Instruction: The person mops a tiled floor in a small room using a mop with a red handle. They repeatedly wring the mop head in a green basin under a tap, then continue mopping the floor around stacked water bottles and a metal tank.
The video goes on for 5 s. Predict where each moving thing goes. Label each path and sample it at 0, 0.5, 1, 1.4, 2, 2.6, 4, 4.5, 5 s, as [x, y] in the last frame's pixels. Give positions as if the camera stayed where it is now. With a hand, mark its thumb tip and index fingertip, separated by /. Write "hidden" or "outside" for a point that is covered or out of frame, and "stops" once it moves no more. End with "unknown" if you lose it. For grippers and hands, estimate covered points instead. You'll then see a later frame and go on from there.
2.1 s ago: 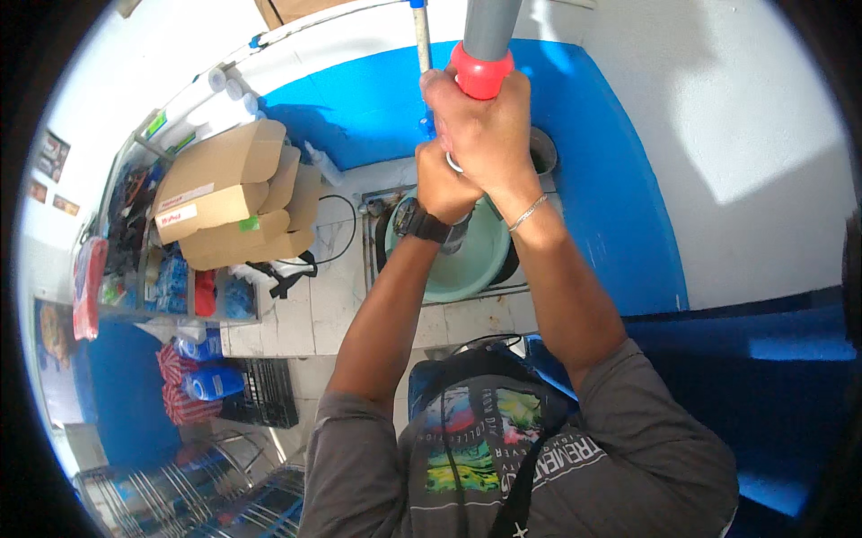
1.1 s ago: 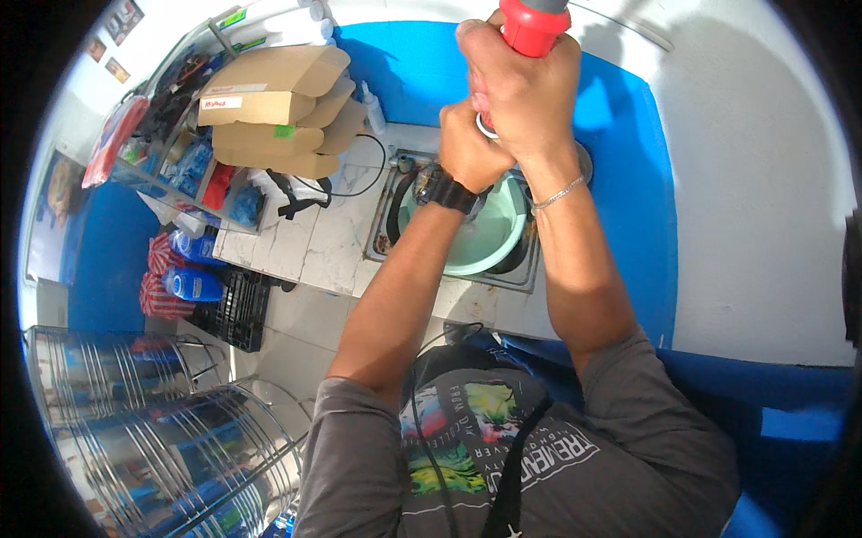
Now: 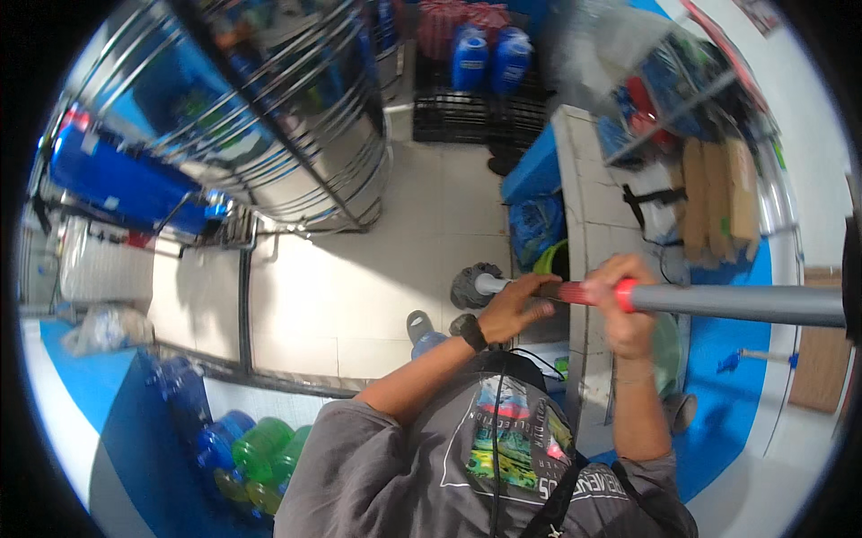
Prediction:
grey mop with red and white grips: [622, 296] [436, 295] [323, 266] [292, 257] [488, 274] [366, 260] [506, 282] [319, 293] [294, 309]
left hand: [553, 305]/[553, 279] [488, 304]/[492, 284] [373, 269]/[373, 256] [336, 264]/[324, 247] [546, 287]/[541, 278] [420, 268]/[418, 258] [553, 295]/[548, 291] [359, 294]/[359, 286] [337, 311]/[322, 298]
right hand: [597, 294]/[614, 298] [527, 305]/[531, 315] [382, 265]/[382, 267] [338, 254]/[340, 258] [629, 273]/[622, 286] [466, 241]/[466, 248] [625, 299]/[628, 307] [389, 286]/[387, 287] [349, 308]/[349, 309]

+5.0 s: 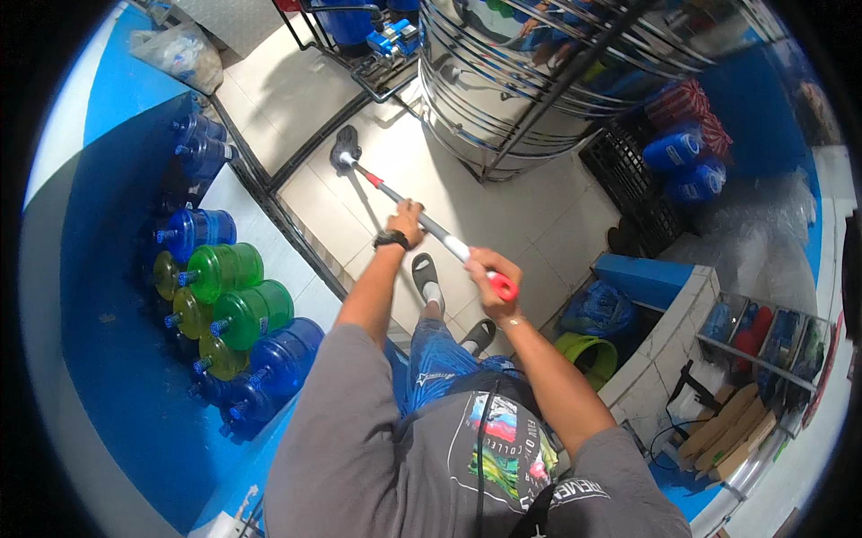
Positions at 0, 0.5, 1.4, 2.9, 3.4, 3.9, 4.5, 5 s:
grey mop with red and white grips: [399, 200] [577, 388] [361, 243] [447, 344] [302, 249] [411, 315] [524, 396] [376, 323]
left hand: [422, 232]/[419, 209] [590, 410]/[589, 395] [409, 259]/[401, 254] [492, 364]/[495, 355] [331, 263]/[329, 247] [454, 335]/[456, 318] [557, 416]/[552, 411] [415, 336]/[412, 330]
right hand: [473, 265]/[472, 264] [665, 465]/[659, 469] [439, 326]/[437, 324] [567, 429]/[567, 429] [353, 306]/[352, 305] [519, 395]/[517, 393] [619, 488]/[617, 489] [458, 399]/[457, 398]

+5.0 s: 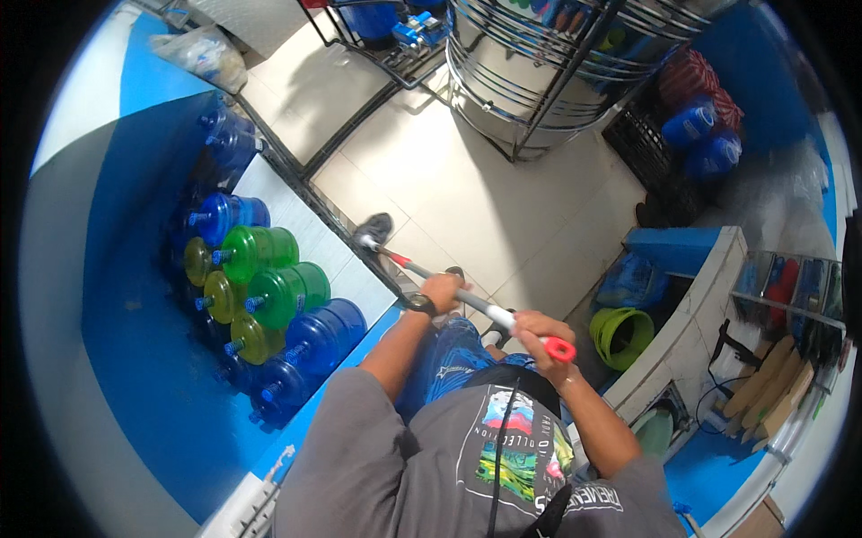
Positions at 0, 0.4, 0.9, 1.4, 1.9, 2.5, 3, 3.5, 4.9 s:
grey mop with red and white grips: [428, 274] [454, 255] [607, 362] [628, 383] [692, 371] [767, 496] outside outside outside
left hand: [463, 296]/[460, 291] [473, 272]/[458, 277] [602, 398]/[596, 389] [601, 419]/[591, 401] [699, 395]/[698, 381] [731, 413]/[754, 387] [701, 528]/[704, 514] outside outside
right hand: [520, 335]/[520, 334] [525, 333]/[524, 332] [661, 456]/[648, 466] [642, 468]/[635, 475] [690, 453]/[711, 465] [789, 471]/[773, 466] unknown

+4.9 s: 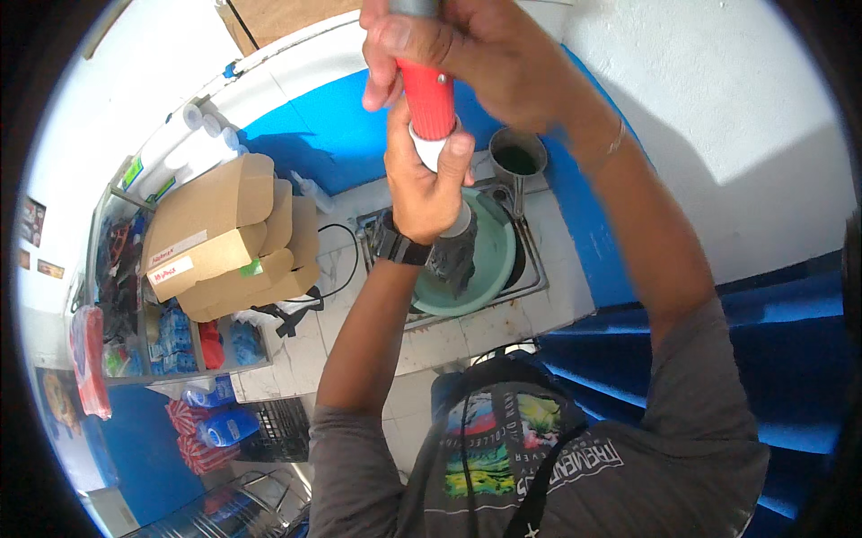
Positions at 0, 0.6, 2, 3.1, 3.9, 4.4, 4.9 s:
grey mop with red and white grips: [428, 91] [473, 67] [507, 30] [535, 71] [477, 97] [472, 94] [452, 101]
left hand: [461, 135]/[432, 94] [505, 144]/[468, 106] [525, 164]/[519, 152] [534, 167]/[522, 156] [508, 167]/[486, 152] [508, 161]/[484, 159] [499, 170]/[475, 169]
right hand: [371, 19]/[365, 28] [392, 30]/[441, 51] [438, 57]/[467, 82] [452, 76]/[497, 112] [432, 116]/[443, 124] [435, 110]/[444, 112] [417, 128]/[448, 156]

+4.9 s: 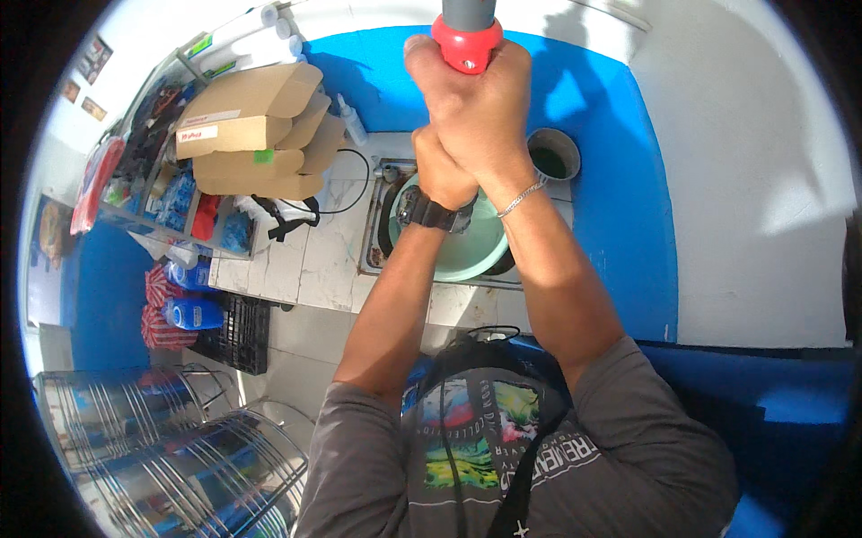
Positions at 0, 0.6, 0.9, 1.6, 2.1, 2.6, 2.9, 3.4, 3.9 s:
grey mop with red and white grips: [466, 47] [387, 101] [358, 145] [327, 537] [359, 470] [379, 512] outside outside [378, 429]
left hand: [502, 132]/[483, 127] [451, 162]/[431, 152] [433, 197]/[413, 185] [365, 438]/[336, 412] [378, 436]/[366, 437] [379, 453]/[376, 454] [392, 500]/[394, 502] [417, 504]/[412, 509] [385, 362]/[376, 359]
right hand: [408, 44]/[431, 76] [279, 152]/[320, 179] [264, 210]/[300, 228] outside [334, 493]/[343, 488] outside/[355, 530] outside [391, 530]/[394, 528] [308, 409]/[322, 399]

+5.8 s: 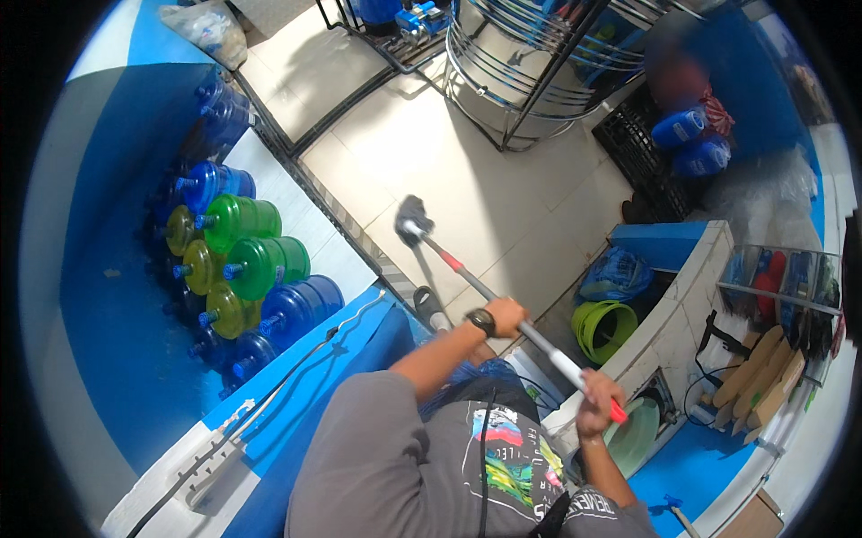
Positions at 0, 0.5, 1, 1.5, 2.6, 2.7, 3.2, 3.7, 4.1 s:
grey mop with red and white grips: [485, 292] [401, 199] [561, 328] [486, 300] [597, 372] [595, 375] [531, 337] [602, 345] [627, 335]
left hand: [519, 329]/[522, 323] [422, 236]/[421, 208] [592, 371]/[591, 365] [522, 338]/[523, 333] [603, 407]/[590, 401] [592, 409]/[582, 403] [520, 366]/[519, 358] [581, 373]/[581, 368] [601, 381]/[601, 376]
right hand: [598, 388]/[598, 390] [464, 257]/[462, 255] [693, 426]/[680, 436] [624, 386]/[624, 388] [693, 459]/[682, 463] [684, 466]/[675, 468] [633, 415]/[629, 415] [678, 441]/[671, 444] [685, 453]/[675, 453]

